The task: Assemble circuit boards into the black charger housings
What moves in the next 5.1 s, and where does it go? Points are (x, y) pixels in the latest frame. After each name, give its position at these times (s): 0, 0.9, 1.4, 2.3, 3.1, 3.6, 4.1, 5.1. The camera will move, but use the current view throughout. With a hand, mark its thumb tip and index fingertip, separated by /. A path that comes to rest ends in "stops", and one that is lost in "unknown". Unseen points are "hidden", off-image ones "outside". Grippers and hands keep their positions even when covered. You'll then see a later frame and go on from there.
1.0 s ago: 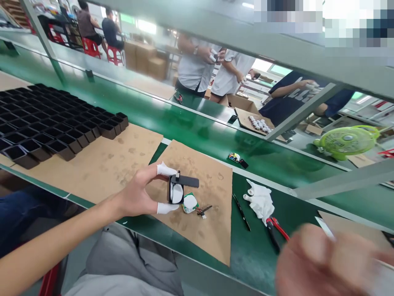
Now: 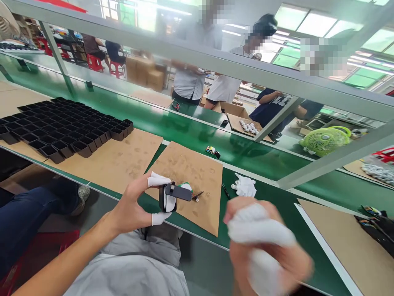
black charger housing with board and plug cover: (169, 197) (165, 159) (178, 170) (172, 212) (176, 176) (166, 175) (163, 172) (161, 180)
black tweezers: (226, 192) (226, 192) (226, 192) (226, 192) (218, 188) (190, 175) (188, 182) (179, 192)
left hand: (165, 207)/(170, 184) (163, 161)/(159, 143) (174, 171)/(171, 158) (177, 214)/(170, 204) (180, 173)/(173, 176) (171, 178)/(158, 172) (170, 177)/(158, 169) (164, 189)/(156, 172)
right hand: (237, 234)/(232, 249) (170, 166)/(178, 164) (181, 176)/(171, 174) (223, 205)/(219, 204) (213, 192)/(207, 182) (186, 177)/(178, 171) (184, 180)/(176, 176) (172, 183)/(163, 188)

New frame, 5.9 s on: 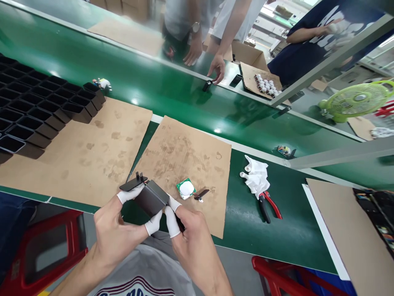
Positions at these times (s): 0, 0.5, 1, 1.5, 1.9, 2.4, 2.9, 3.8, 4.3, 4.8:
black charger housing with board and plug cover: (151, 197) (156, 194) (166, 197) (157, 187) (152, 187) stops
black tweezers: (178, 220) (187, 222) (245, 202) stops
left hand: (157, 209)/(142, 189) (158, 202)/(150, 183) (171, 205)/(161, 188) (164, 193)/(150, 178) (150, 194)/(144, 175) (142, 199)/(146, 189) (146, 197)/(147, 185) (154, 194)/(152, 181) (149, 193)/(151, 184) (146, 194)/(150, 188)
right hand: (165, 210)/(168, 233) (177, 214)/(168, 205) (242, 195)/(242, 192) (241, 200)/(240, 194) (151, 201)/(157, 184) (150, 196)/(148, 183) (151, 196)/(150, 182) (160, 184)/(158, 176) (151, 193)/(146, 187) (150, 194)/(146, 195)

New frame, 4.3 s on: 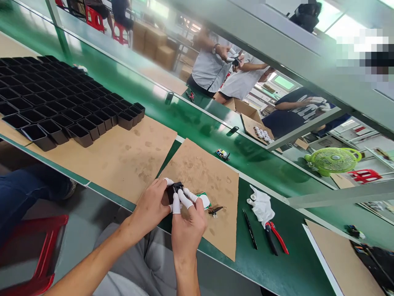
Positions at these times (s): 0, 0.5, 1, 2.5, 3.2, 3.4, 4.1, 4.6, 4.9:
black charger housing with board and plug cover: (175, 192) (175, 193) (179, 199) (175, 203) (174, 206) (174, 207) (174, 207) (178, 205) (171, 208)
left hand: (170, 200)/(174, 191) (166, 201)/(172, 195) (165, 210)/(174, 201) (164, 213)/(172, 207) (169, 208)/(172, 207) (166, 214)/(176, 203) (164, 216)/(176, 207) (166, 215)/(178, 203) (166, 211)/(174, 206)
right hand: (178, 197)/(175, 191) (179, 197)/(173, 198) (185, 213)/(178, 202) (181, 216)/(174, 205) (180, 209)/(176, 203) (181, 215)/(177, 202) (183, 219)/(182, 203) (182, 221)/(180, 205) (176, 216)/(173, 204)

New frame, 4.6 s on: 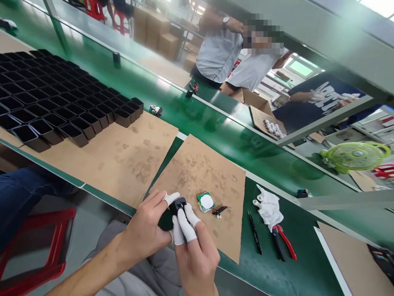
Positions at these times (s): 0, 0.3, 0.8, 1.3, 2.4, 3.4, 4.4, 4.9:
black charger housing with board and plug cover: (176, 209) (170, 211) (175, 208) (209, 225) (185, 214) (197, 220) (172, 215) (178, 217)
left hand: (164, 219)/(176, 207) (164, 213)/(172, 209) (164, 213)/(174, 204) (168, 222)/(174, 196) (163, 206)/(167, 195) (168, 214)/(169, 199) (172, 222)/(168, 207) (174, 224)/(171, 208)
right hand: (180, 227)/(177, 211) (175, 219)/(171, 208) (175, 215)/(172, 206) (209, 221)/(199, 210) (187, 217)/(188, 207) (192, 223)/(207, 216) (197, 224)/(201, 222) (184, 226)/(189, 219)

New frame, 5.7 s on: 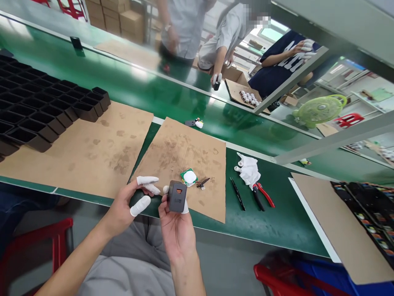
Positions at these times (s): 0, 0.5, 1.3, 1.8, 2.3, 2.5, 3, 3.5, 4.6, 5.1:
black charger housing with board and plug cover: (177, 197) (170, 185) (167, 180) (163, 178) (189, 179) (200, 181) (210, 135) (210, 122) (186, 113) (186, 113)
green circuit board with black plug cover: (305, 162) (305, 162) (305, 162) (305, 162) (305, 162) (305, 162) (305, 162) (305, 162) (250, 136) (252, 119)
black charger housing shell: (102, 97) (102, 97) (102, 97) (102, 97) (102, 97) (102, 97) (102, 97) (102, 97) (102, 97) (131, 114)
left hand: (151, 194)/(155, 181) (150, 195)/(155, 181) (146, 187)/(151, 179) (145, 184)/(150, 178) (144, 183)/(149, 179) (144, 185)/(149, 180) (176, 163)/(174, 161) (181, 154)/(182, 140) (179, 152)/(177, 143) (127, 106)/(125, 105)
right hand: (182, 194)/(170, 188) (171, 192)/(166, 182) (169, 186)/(167, 175) (165, 185)/(161, 181) (194, 178)/(188, 172) (203, 180)/(196, 174) (211, 132)/(215, 130) (208, 119)/(211, 115) (243, 137)/(248, 136) (246, 114)/(246, 119)

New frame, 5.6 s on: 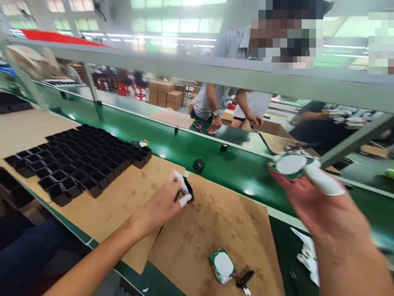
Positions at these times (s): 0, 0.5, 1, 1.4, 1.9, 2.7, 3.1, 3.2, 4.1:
green circuit board with black plug cover: (292, 164) (236, 235) (250, 269) (244, 261) (224, 280) (213, 263) (211, 258) (211, 258) (213, 255)
black charger housing shell: (187, 190) (205, 231) (213, 257) (201, 236) (198, 256) (195, 256) (193, 256) (193, 256) (199, 254)
left hand: (182, 194)/(181, 194) (205, 240)/(206, 221) (211, 258)/(219, 226) (211, 243)/(200, 232) (218, 261)/(205, 228) (215, 256)/(218, 233) (207, 247)/(215, 233) (207, 247)/(215, 233) (219, 268)/(220, 238)
right hand: (297, 164)/(278, 165) (231, 256)/(239, 227) (232, 287)/(246, 236) (239, 285)/(243, 238) outside/(229, 241) (206, 277)/(225, 234) (206, 271)/(221, 234) (207, 272)/(223, 234) (209, 269)/(219, 238)

